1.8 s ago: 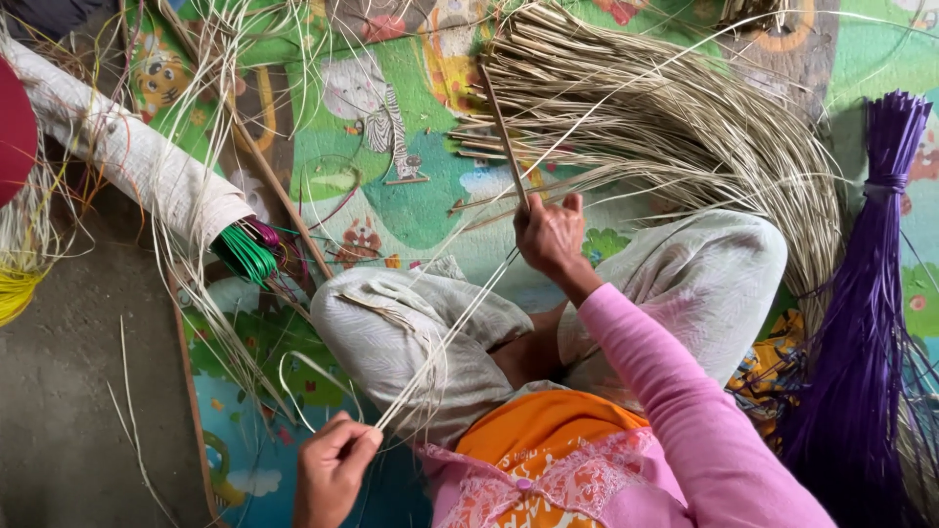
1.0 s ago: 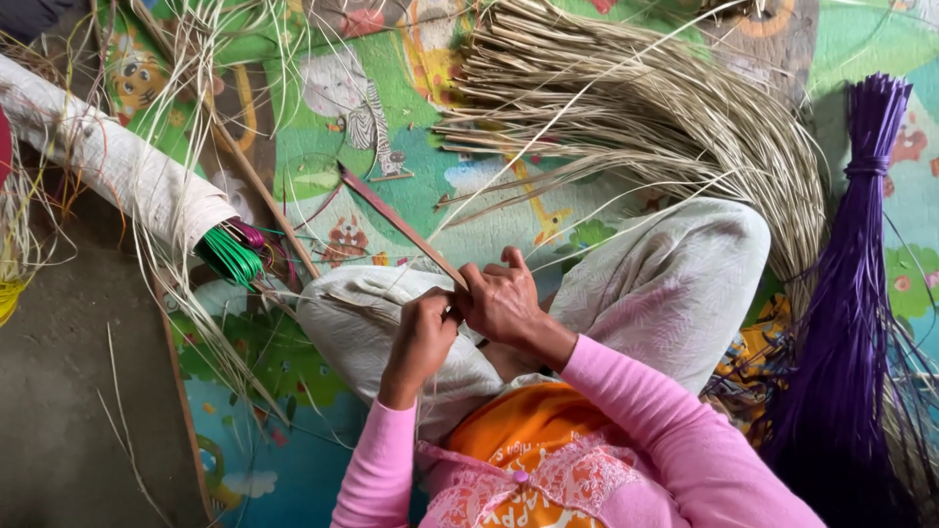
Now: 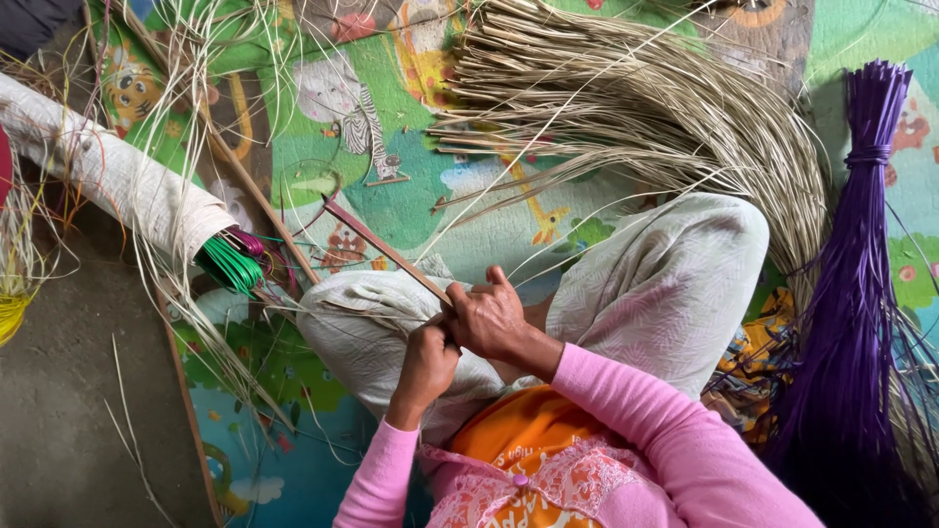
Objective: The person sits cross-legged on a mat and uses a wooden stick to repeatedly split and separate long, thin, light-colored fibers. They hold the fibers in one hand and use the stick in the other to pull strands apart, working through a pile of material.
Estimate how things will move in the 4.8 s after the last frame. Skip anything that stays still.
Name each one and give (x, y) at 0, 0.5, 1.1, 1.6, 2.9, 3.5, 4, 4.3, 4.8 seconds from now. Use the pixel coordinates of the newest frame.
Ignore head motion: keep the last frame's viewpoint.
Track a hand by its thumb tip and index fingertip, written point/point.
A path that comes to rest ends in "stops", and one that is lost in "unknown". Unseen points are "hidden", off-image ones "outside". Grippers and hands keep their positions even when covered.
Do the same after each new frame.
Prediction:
flat wooden stick: (390, 254) (395, 229) (386, 243) (462, 140) (450, 140) (369, 270) (430, 163) (493, 101) (393, 345)
thin pale fiber strands: (455, 317) (457, 315) (455, 309) (489, 289) (477, 296) (470, 285) (466, 306) (484, 287) (493, 289)
left hand: (449, 341)/(455, 348) (457, 326)/(461, 342) (450, 332)/(453, 340) (458, 366)/(457, 382) (443, 384)/(442, 402) (447, 359)/(448, 353) (438, 388)/(438, 407) (432, 399)/(431, 419) (431, 357)/(426, 381)
right hand: (455, 315)/(460, 303) (456, 304)/(462, 294) (450, 307)/(457, 296) (494, 198)/(507, 218) (485, 198)/(500, 221) (432, 330)/(452, 339) (470, 220)/(482, 239) (514, 171)/(522, 185) (430, 355)/(432, 351)

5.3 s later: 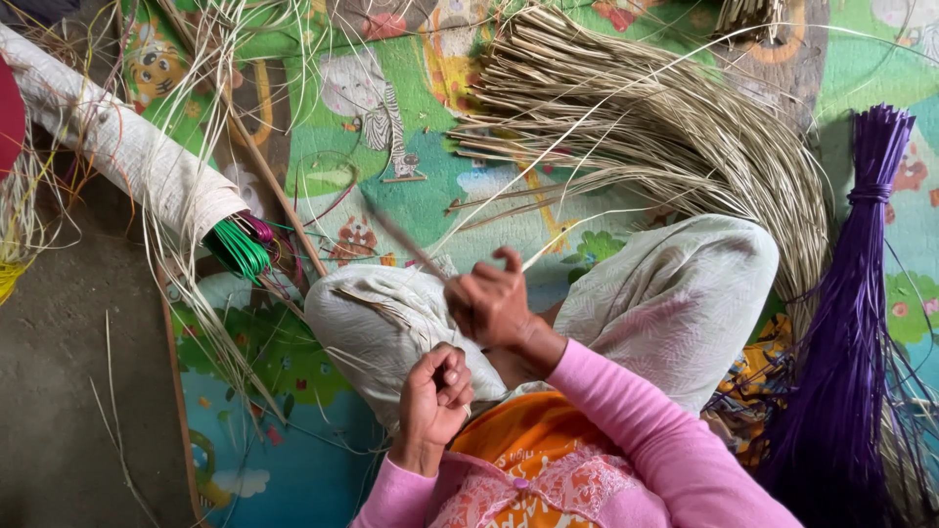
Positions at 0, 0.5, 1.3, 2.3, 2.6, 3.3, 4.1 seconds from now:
flat wooden stick: (409, 246) (548, 94) (448, 183) (424, 199) (499, 115) (417, 367) (603, 95)
thin pale fiber strands: (467, 315) (462, 317) (473, 312) (473, 219) (510, 267) (518, 266) (500, 279)
left hand: (454, 355)/(445, 370) (443, 361)/(451, 373) (445, 375)/(440, 394) (481, 294)/(484, 294) (481, 305)/(485, 319) (454, 326)/(457, 337) (457, 337)/(463, 356)
right hand: (453, 293)/(455, 295) (548, 176)/(553, 157) (480, 236)/(485, 251) (477, 261)/(489, 254) (527, 198)/(537, 192) (458, 354)/(456, 334) (574, 169)/(581, 177)

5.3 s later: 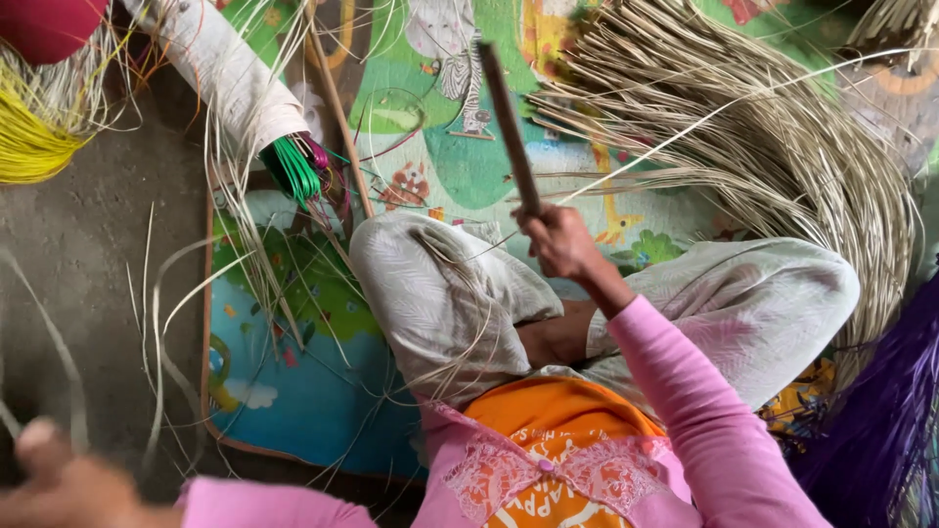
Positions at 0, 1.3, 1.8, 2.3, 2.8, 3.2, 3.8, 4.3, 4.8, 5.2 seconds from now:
flat wooden stick: (509, 132) (435, 205) (468, 162) (477, 174) (441, 194) (628, 85) (470, 164) (672, 83) (471, 187) (639, 119)
thin pale fiber strands: (499, 242) (582, 241) (601, 233) (584, 228) (580, 241) (547, 263) (596, 240) (574, 268) (584, 247) (558, 286)
left hand: (24, 432)/(43, 484) (482, 298)/(479, 302) (497, 308)/(493, 324) (490, 314)/(485, 333) (484, 320)/(478, 338) (439, 370)/(429, 381) (496, 282)/(499, 287) (503, 337)/(501, 344) (497, 307)/(486, 323) (498, 375)/(493, 389)
right hand: (525, 216)/(514, 220) (486, 278)/(500, 279) (504, 235)/(515, 250) (513, 277)/(502, 270) (484, 257)/(496, 269) (617, 167)/(620, 183) (509, 250)/(523, 252) (652, 159)/(648, 180) (501, 267)/(514, 279) (618, 182)/(635, 150)

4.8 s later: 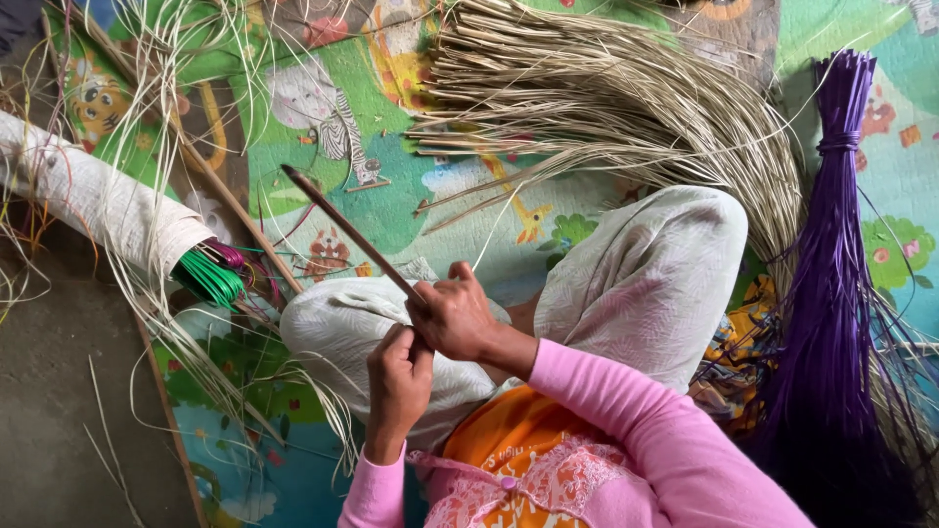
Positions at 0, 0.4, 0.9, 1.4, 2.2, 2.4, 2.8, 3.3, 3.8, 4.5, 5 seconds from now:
flat wooden stick: (355, 238) (498, 117) (414, 168) (428, 145) (388, 173) (467, 115) (439, 146) (411, 175) (513, 87) (369, 191) (508, 79)
thin pale fiber strands: (481, 255) (472, 299) (450, 290) (465, 291) (447, 314) (464, 297) (453, 273) (457, 288) (478, 286) (423, 306) (455, 299)
left hand: (419, 341)/(412, 360) (428, 409)/(428, 425) (439, 297)/(450, 270) (454, 332)/(450, 337) (439, 338)/(439, 345) (423, 386)/(422, 401) (425, 314)/(411, 262) (460, 283)/(459, 290) (441, 363)/(441, 370) (435, 316)/(430, 337) (396, 402)/(393, 416)
right hand: (413, 301)/(429, 308) (503, 179)/(507, 145) (450, 248)/(463, 254) (467, 223)/(475, 230) (434, 253)/(444, 259) (486, 188)/(490, 200) (467, 227)/(478, 235) (449, 248)/(467, 255) (517, 160)/(518, 174) (425, 258)/(439, 269) (511, 148)/(523, 164)

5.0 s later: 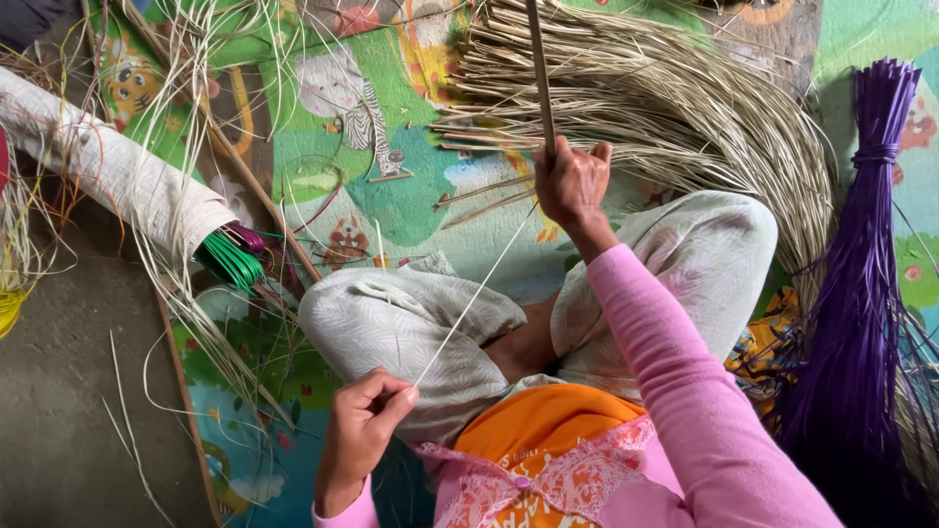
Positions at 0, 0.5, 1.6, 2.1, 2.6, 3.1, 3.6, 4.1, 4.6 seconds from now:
flat wooden stick: (541, 76) (426, 258) (528, 105) (477, 143) (445, 150) (417, 191) (552, 81) (399, 280) (429, 232)
thin pale fiber strands: (477, 293) (453, 328) (436, 328) (471, 311) (292, 321) (461, 285) (474, 269) (445, 301) (432, 275)
left hand: (415, 392)/(412, 405) (443, 328)/(442, 335) (427, 359)/(428, 371) (444, 364)/(443, 373) (419, 280)/(429, 275) (467, 286)/(469, 292) (441, 319)/(443, 321) (426, 312)/(429, 316) (370, 305)/(376, 307)
right hand: (540, 145)/(551, 163) (448, 312)/(449, 308) (523, 186)/(517, 179) (498, 216)/(502, 226) (483, 224)/(494, 232) (464, 251)/(476, 256) (559, 151)/(566, 153) (466, 292)/(470, 290) (495, 252)/(503, 254)

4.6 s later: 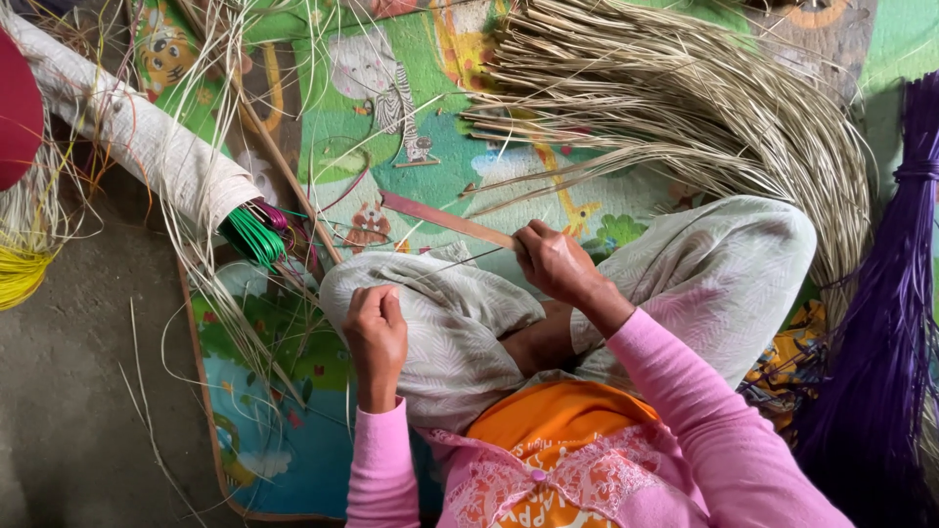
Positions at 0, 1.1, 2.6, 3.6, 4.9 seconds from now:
flat wooden stick: (450, 223) (657, 126) (414, 257) (457, 229) outside
thin pale fiber strands: (452, 265) (332, 398) (320, 363) (447, 304) (461, 210)
left hand: (389, 292)/(394, 294) (417, 289)/(402, 264) (387, 349)/(394, 348) (462, 344)/(459, 370) (390, 309)/(404, 311)
right hand: (516, 247)/(524, 249) (596, 148)/(607, 132) (431, 351)/(416, 352) (445, 318)/(458, 337) (885, 96)/(857, 127)

